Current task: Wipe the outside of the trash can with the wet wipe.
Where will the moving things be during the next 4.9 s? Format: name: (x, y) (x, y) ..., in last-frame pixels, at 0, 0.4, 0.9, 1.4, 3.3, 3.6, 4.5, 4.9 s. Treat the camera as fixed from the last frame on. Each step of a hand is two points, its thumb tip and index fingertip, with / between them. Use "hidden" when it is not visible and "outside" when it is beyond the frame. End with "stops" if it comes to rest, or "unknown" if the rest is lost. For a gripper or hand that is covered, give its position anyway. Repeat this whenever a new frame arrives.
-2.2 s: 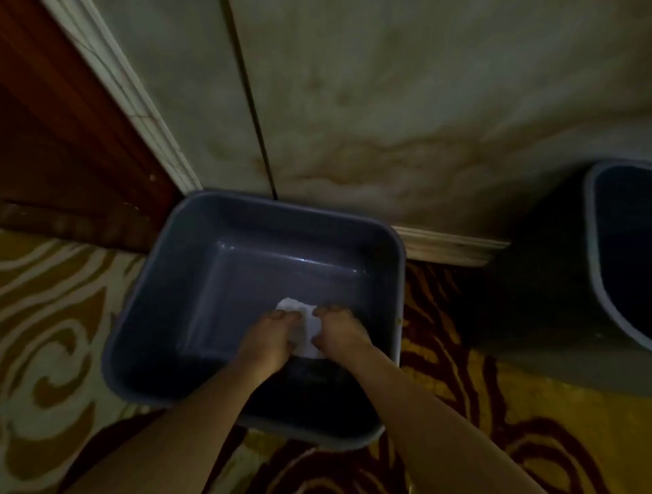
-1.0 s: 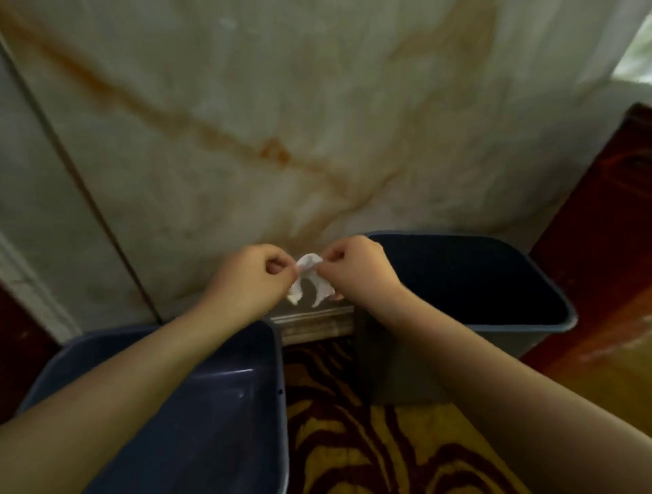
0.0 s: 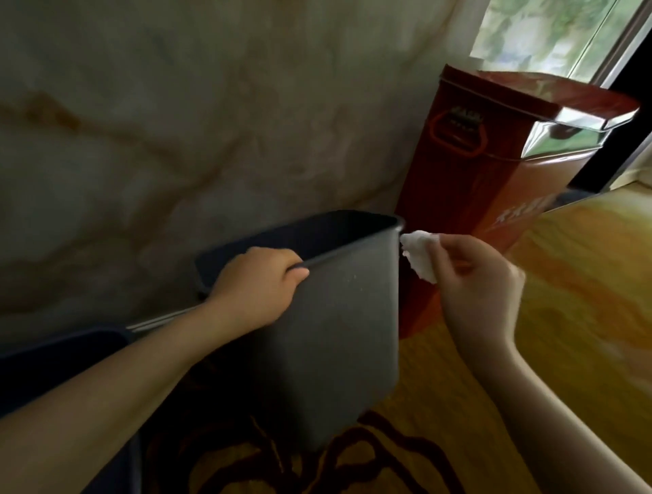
white wet wipe: (420, 255) (322, 268) (296, 308) (205, 370) (345, 317) (251, 299) (357, 417) (426, 432)
gray plastic trash can: (321, 321) (356, 350) (314, 390) (322, 386) (303, 395) (302, 392) (305, 379) (303, 388)
left hand: (307, 261)/(306, 265) (274, 277)/(287, 293) (224, 332)/(234, 342) (218, 340)/(235, 334) (219, 344)/(235, 335) (214, 347)/(226, 331) (248, 313)/(251, 318) (268, 291)/(276, 302)
right hand: (432, 239)/(429, 237) (318, 285)/(317, 265) (299, 310)/(294, 302) (209, 375)/(211, 373) (346, 317)/(347, 318) (262, 297)/(258, 293) (361, 447)/(358, 418) (429, 456)/(430, 429)

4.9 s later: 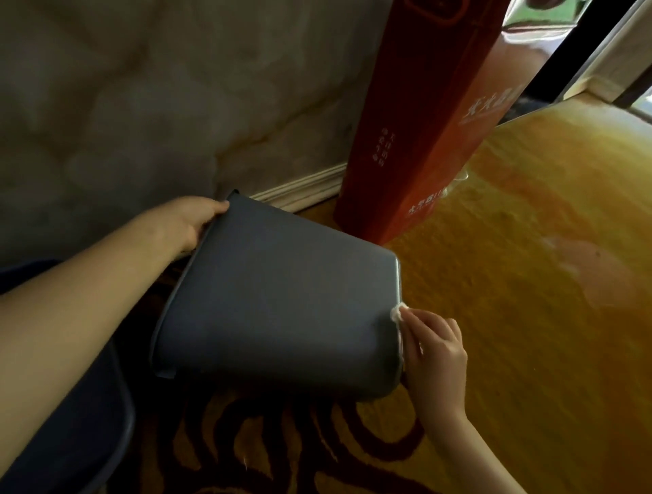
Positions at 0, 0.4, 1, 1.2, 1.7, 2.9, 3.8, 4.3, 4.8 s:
white wet wipe: (398, 314) (335, 235) (276, 180) (369, 191) (211, 173) (184, 235) (297, 230) (395, 206) (250, 181)
gray plastic trash can: (280, 304) (303, 235) (294, 258) (292, 255) (298, 263) (295, 247) (292, 250) (291, 248) (300, 249)
left hand: (233, 204)/(243, 215) (218, 168)/(236, 176) (202, 215)/(219, 198) (202, 217)/(219, 201) (199, 241)/(219, 230) (189, 197)/(215, 200) (191, 192)/(211, 189) (189, 193)/(210, 188) (184, 192)/(209, 192)
right hand: (402, 332)/(403, 311) (339, 248)/(337, 229) (293, 198)/(283, 180) (375, 197)/(373, 188) (221, 170)/(212, 174) (201, 249)/(183, 232) (311, 246)/(302, 231) (396, 214)/(396, 206) (261, 188)/(251, 179)

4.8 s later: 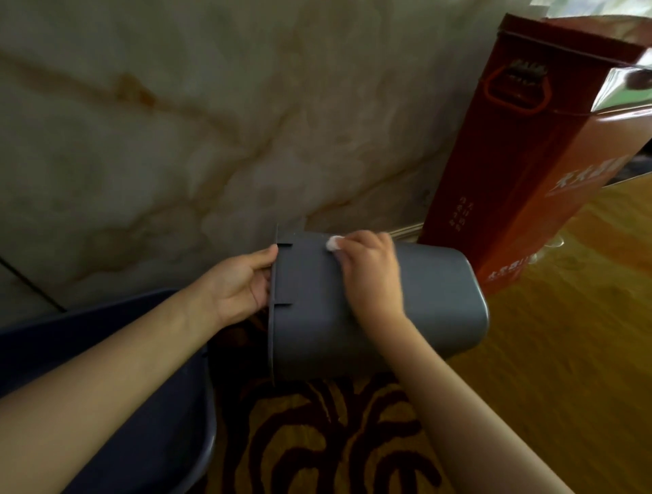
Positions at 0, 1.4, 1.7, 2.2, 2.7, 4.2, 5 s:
white wet wipe: (334, 243) (311, 236) (317, 246) (433, 271) (450, 314) (348, 345) (290, 351)
gray plastic trash can: (372, 308) (372, 307) (373, 311) (368, 329) (350, 333) (369, 329) (370, 329)
left hand: (281, 250)/(301, 250) (281, 254)/(299, 254) (280, 261)/(301, 259) (280, 230)/(297, 249) (286, 253)/(293, 262) (288, 254)/(307, 263) (287, 263)/(306, 269)
right hand: (342, 250)/(335, 242) (320, 245)/(316, 240) (316, 235)/(317, 244) (438, 266)/(438, 266) (454, 322)/(455, 314) (349, 353)/(346, 343) (292, 359)/(286, 347)

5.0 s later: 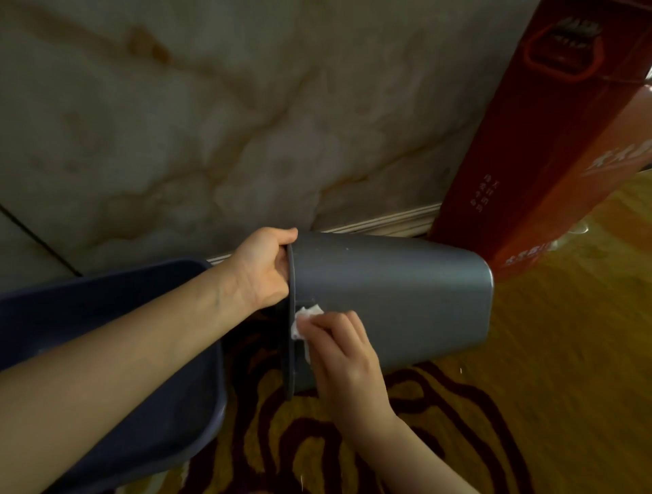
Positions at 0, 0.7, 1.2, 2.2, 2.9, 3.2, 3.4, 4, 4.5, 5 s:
white wet wipe: (304, 323) (322, 312) (389, 332) (420, 303) (423, 282) (291, 294) (304, 251) (321, 236) (424, 247) (432, 273)
gray plastic trash can: (385, 306) (374, 317) (365, 320) (366, 319) (364, 317) (366, 318) (368, 317) (367, 317) (359, 316) (359, 317)
left hand: (302, 235)/(321, 242) (286, 268)/(316, 297) (286, 292)/(303, 295) (282, 288)/(294, 276) (281, 289)/(294, 279) (281, 291)/(293, 280) (281, 289)/(292, 279) (282, 287)/(293, 278) (280, 287)/(295, 277) (296, 233)/(302, 241)
right hand: (306, 330)/(299, 319) (328, 322)/(323, 310) (393, 348)/(387, 334) (426, 301)/(424, 294) (433, 280)/(431, 273) (298, 301)/(293, 299) (312, 250)/(306, 246) (329, 236)/(328, 234) (431, 248)/(430, 246) (442, 273)/(438, 263)

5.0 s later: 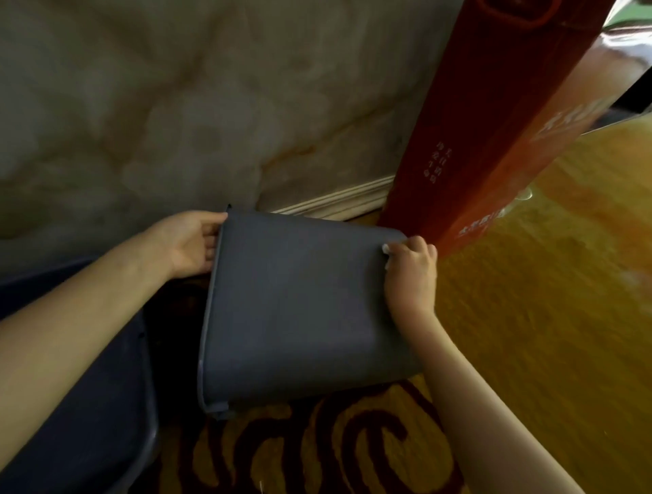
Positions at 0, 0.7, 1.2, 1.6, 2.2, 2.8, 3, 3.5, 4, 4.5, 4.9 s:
white wet wipe: (387, 252) (369, 318) (374, 276) (222, 250) (223, 217) (217, 251) (225, 268) (246, 245) (423, 221) (211, 232) (325, 218)
gray plastic trash can: (311, 308) (322, 286) (328, 261) (317, 278) (318, 279) (316, 312) (325, 302) (328, 259) (329, 266) stops
left hand: (231, 218)/(238, 227) (246, 173)/(261, 176) (228, 201)/(257, 198) (214, 199)/(233, 199) (207, 184)/(239, 199) (192, 199)/(230, 216) (208, 200)/(239, 211) (225, 227)/(263, 238) (223, 246)/(261, 242) (219, 255)/(243, 250) (222, 271)/(254, 254)
right hand: (396, 252)/(393, 240) (375, 328)/(373, 305) (379, 277)/(381, 256) (235, 260)/(223, 252) (238, 223)/(232, 221) (236, 262)/(219, 253) (244, 278)/(227, 266) (264, 258)/(249, 241) (441, 216)/(434, 209) (223, 220)/(205, 214) (335, 215)/(324, 209)

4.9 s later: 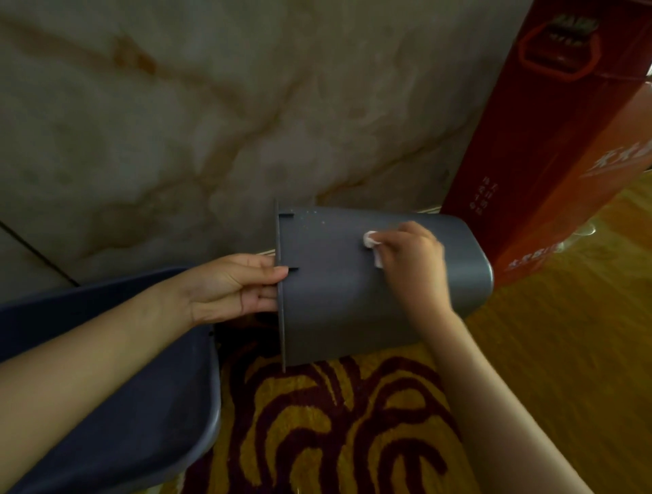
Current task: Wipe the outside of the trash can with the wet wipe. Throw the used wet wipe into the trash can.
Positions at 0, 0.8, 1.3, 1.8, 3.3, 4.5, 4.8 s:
white wet wipe: (373, 243) (354, 260) (424, 286) (295, 231) (440, 290) (477, 427) (477, 402)
gray plastic trash can: (375, 285) (386, 285) (381, 299) (385, 303) (376, 305) (400, 299) (400, 298)
left hand: (288, 281)/(311, 270) (291, 207)/(309, 214) (289, 217)/(311, 227) (288, 218)/(318, 229) (285, 224)/(310, 233) (342, 241)/(363, 248) (336, 250)/(351, 245)
right hand: (382, 241)/(373, 235) (362, 265)/(352, 257) (428, 299)/(428, 286) (309, 232)/(298, 221) (442, 300)/(444, 283) (478, 426)/(473, 422) (465, 392)/(470, 397)

